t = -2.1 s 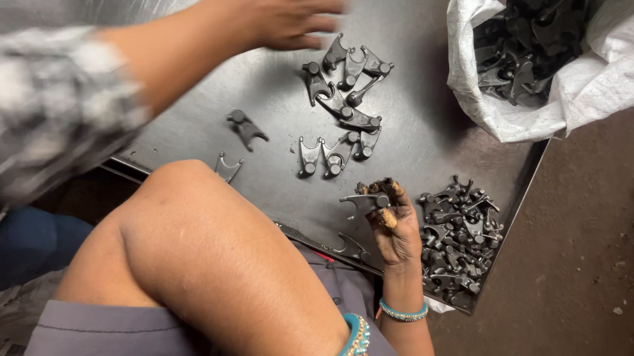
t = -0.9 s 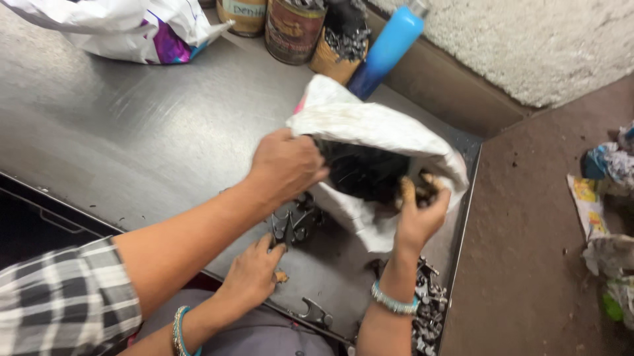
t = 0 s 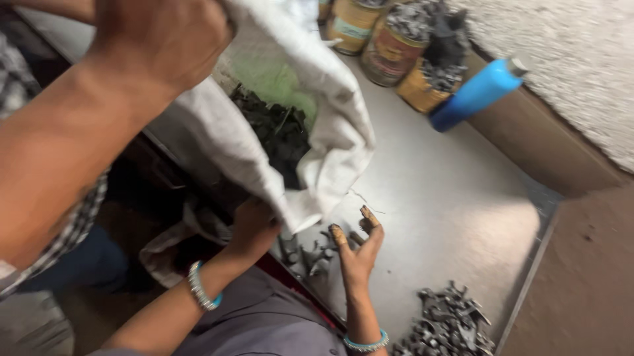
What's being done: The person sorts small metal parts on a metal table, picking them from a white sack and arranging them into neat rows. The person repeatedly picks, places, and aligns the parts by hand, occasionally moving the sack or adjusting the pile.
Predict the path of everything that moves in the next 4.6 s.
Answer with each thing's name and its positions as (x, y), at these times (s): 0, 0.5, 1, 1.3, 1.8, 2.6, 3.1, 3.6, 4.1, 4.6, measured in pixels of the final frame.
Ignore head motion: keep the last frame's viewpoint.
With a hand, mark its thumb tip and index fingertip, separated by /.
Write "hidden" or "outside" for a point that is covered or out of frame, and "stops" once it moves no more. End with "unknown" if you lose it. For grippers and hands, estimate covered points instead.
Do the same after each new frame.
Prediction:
metal shift fork: hidden hidden hidden hidden hidden (384, 225) (393, 286) (409, 297) (352, 249) (324, 249)
metal shift fork: hidden hidden hidden hidden hidden hidden hidden hidden (384, 250) (401, 267)
bunch of metal shift forks: (312, 255) (245, 190) (244, 184) (247, 189) (327, 228) (349, 228) (365, 225) (378, 220) (382, 205) (382, 205)
left hand: (283, 217)/(280, 205) (235, 137)/(215, 119) (226, 170)/(222, 107) (222, 189)/(243, 136) (304, 237)/(323, 191) (312, 268)/(320, 198) (334, 252)/(348, 190) (345, 241)/(362, 195) (345, 227)/(358, 238) (342, 227)/(353, 233)
right hand: (334, 230)/(367, 214) (307, 272)/(328, 228) (331, 231)/(337, 213) (274, 253)/(265, 216) (351, 271)/(332, 249) (376, 235)/(383, 219) (386, 294)/(404, 279) (416, 305)/(413, 296) (378, 255)/(392, 247) (395, 273)/(412, 266)

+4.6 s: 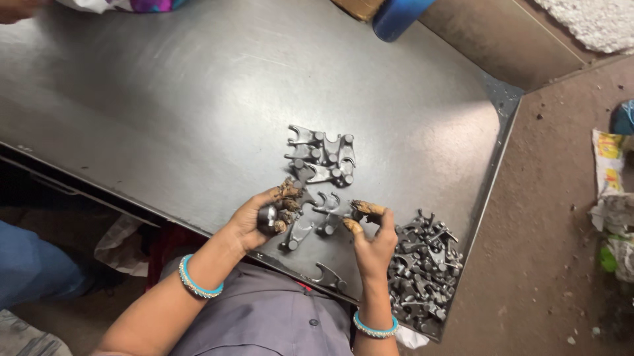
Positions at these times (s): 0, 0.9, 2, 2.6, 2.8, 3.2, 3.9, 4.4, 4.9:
metal shift fork: (268, 218) (280, 234) (277, 232) (275, 228) (249, 229) (256, 228) (267, 226) (273, 234) (286, 243)
metal shift fork: (357, 213) (307, 218) hidden hidden hidden hidden hidden hidden hidden
metal shift fork: (329, 206) (332, 202) (363, 221) (305, 204) (267, 197) (284, 225) hidden hidden hidden
metal shift fork: hidden hidden (331, 218) (331, 218) (321, 224) (348, 229) (289, 213) (296, 222) hidden
metal shift fork: (296, 233) (296, 233) (296, 233) (296, 233) (296, 233) (296, 233) (333, 214) (351, 223) (322, 229)
left hand: (283, 187)/(298, 190) (297, 192)/(315, 205) (301, 208)/(309, 203) (294, 191)/(314, 197) (284, 209)/(294, 208) (301, 238)/(304, 236) (286, 188)/(304, 196) (298, 198)/(308, 200) (307, 207)/(321, 215)
right hand: (352, 220)/(368, 209) (336, 218)/(345, 200) (377, 233)/(373, 226) (339, 227)/(341, 210) (330, 237)/(329, 214) (344, 240)/(359, 223) (321, 220)/(349, 205) (359, 233)/(362, 220) (347, 237)/(347, 224)

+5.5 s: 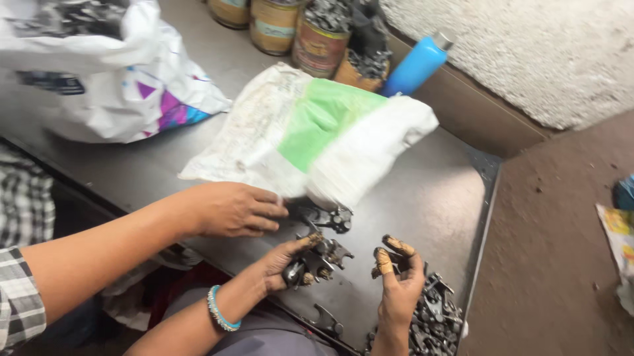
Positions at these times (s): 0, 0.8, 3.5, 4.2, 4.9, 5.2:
white sack with green patch: (312, 133) (314, 137) (408, 150) (422, 179) (478, 196) (450, 184)
metal shift fork: (315, 261) (222, 228) hidden hidden hidden hidden
left hand: (312, 236)/(328, 244) (232, 190)/(253, 190) outside (379, 181)/(363, 129) (403, 183)/(415, 140) (393, 178)/(387, 126)
right hand: (382, 255)/(395, 244) (369, 162)/(403, 161) (458, 187)/(465, 171) (409, 218)/(422, 211) (435, 195)/(514, 196) (401, 191)/(441, 194)

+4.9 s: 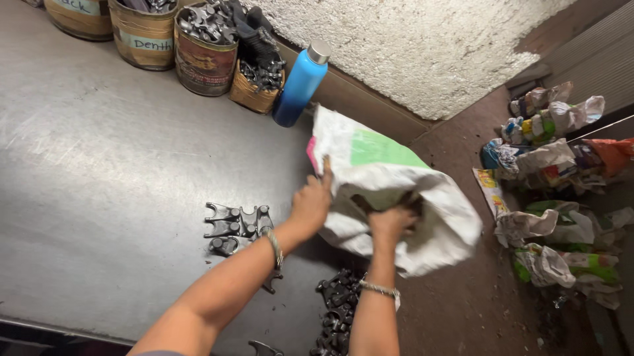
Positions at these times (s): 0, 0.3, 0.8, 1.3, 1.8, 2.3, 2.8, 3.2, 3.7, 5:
white sack with green patch: (388, 193) (364, 185) (358, 189) stops
metal shift fork: hidden hidden hidden (277, 250) (285, 287) (323, 263) (325, 286) outside hidden hidden
metal shift fork: hidden hidden hidden hidden (195, 213) (195, 213) (195, 213) (195, 213) (188, 218) (215, 297)
metal shift fork: hidden hidden hidden (210, 334) (210, 334) (226, 304) (238, 284) stops
left hand: (322, 192)/(324, 150) (310, 189)/(295, 138) (224, 259)/(251, 205) (220, 279)/(226, 216) (181, 353)/(172, 265) (224, 319)/(205, 251) (233, 294)/(217, 229) (179, 238)/(173, 212) (191, 218)/(188, 208) (213, 271)/(229, 280)
right hand: (352, 198)/(416, 187) (321, 199)/(358, 194) (250, 254)/(271, 228) (275, 261)/(286, 249) (297, 301)/(295, 285) (340, 271)/(329, 262) (350, 298)/(339, 287) outside outside (257, 294)/(269, 270)

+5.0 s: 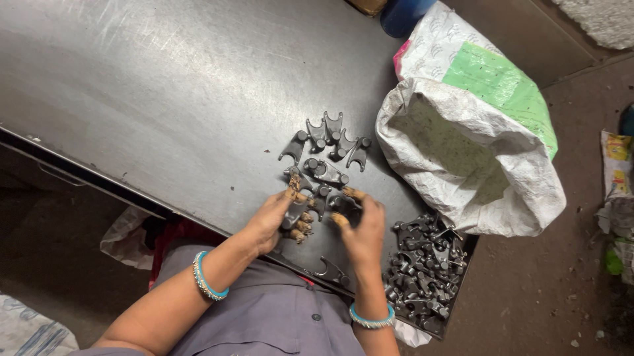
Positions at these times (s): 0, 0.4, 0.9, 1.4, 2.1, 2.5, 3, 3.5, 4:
metal shift fork: (295, 211) (289, 208) (301, 223) (287, 217) (295, 214) (285, 195) (429, 159) hidden hidden
metal shift fork: (344, 206) (361, 214) (321, 208) (309, 200) hidden hidden hidden hidden hidden
metal shift fork: (318, 203) (318, 203) (330, 195) (342, 187) (321, 202) (308, 173) hidden hidden hidden
metal shift fork: hidden hidden hidden hidden (318, 171) (327, 196) (367, 216) (361, 231) (381, 213)
left hand: (295, 186)/(308, 197) (293, 188)/(302, 195) (305, 193)/(321, 195) (291, 187)/(301, 181) (294, 181)/(314, 185) (289, 165)/(299, 159) (443, 137)/(446, 141) (408, 142)/(405, 134) (159, 180)/(124, 126)
right hand: (333, 217)/(349, 197) (364, 219)/(371, 204) (344, 207)/(345, 198) (344, 194)/(357, 182) (342, 203)/(342, 193) (312, 207)/(332, 189) (346, 220)/(374, 209) (373, 233)/(379, 215) (394, 207)/(394, 194)

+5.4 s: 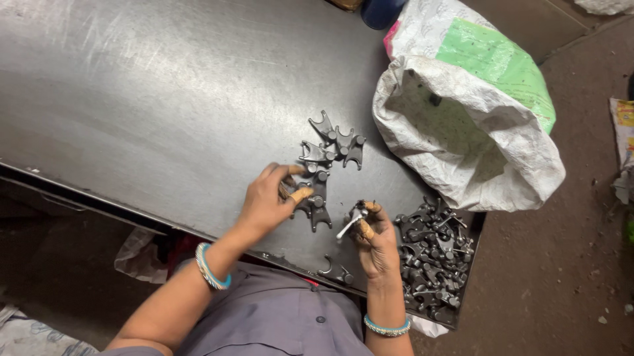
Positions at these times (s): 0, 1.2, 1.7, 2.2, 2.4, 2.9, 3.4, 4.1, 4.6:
metal shift fork: (352, 222) (327, 217) (337, 215) (538, 321) (481, 312) hidden hidden hidden hidden
metal shift fork: (290, 188) (304, 210) (253, 203) (183, 201) (175, 202) hidden hidden hidden hidden
metal shift fork: hidden (217, 219) (217, 219) (217, 219) (217, 219) (235, 215) hidden hidden hidden
metal shift fork: (317, 213) (317, 213) (317, 213) (317, 213) (317, 213) (317, 213) (325, 206) (306, 205) (286, 202)
left hand: (308, 198)/(301, 173) (307, 203)/(317, 198) (286, 212)/(280, 192) (209, 216)/(206, 184) (211, 217)/(205, 188) (227, 213)/(219, 184) (286, 188)/(286, 175) (290, 179)/(308, 190) (281, 180)/(293, 184)
right hand: (358, 223)/(365, 204) (338, 219)/(338, 197) (346, 215)/(350, 194) (534, 317)/(559, 323) (542, 338)/(563, 344) (335, 199)/(323, 175) (334, 217)/(339, 194) (337, 194)/(342, 183) (339, 185)/(348, 174)

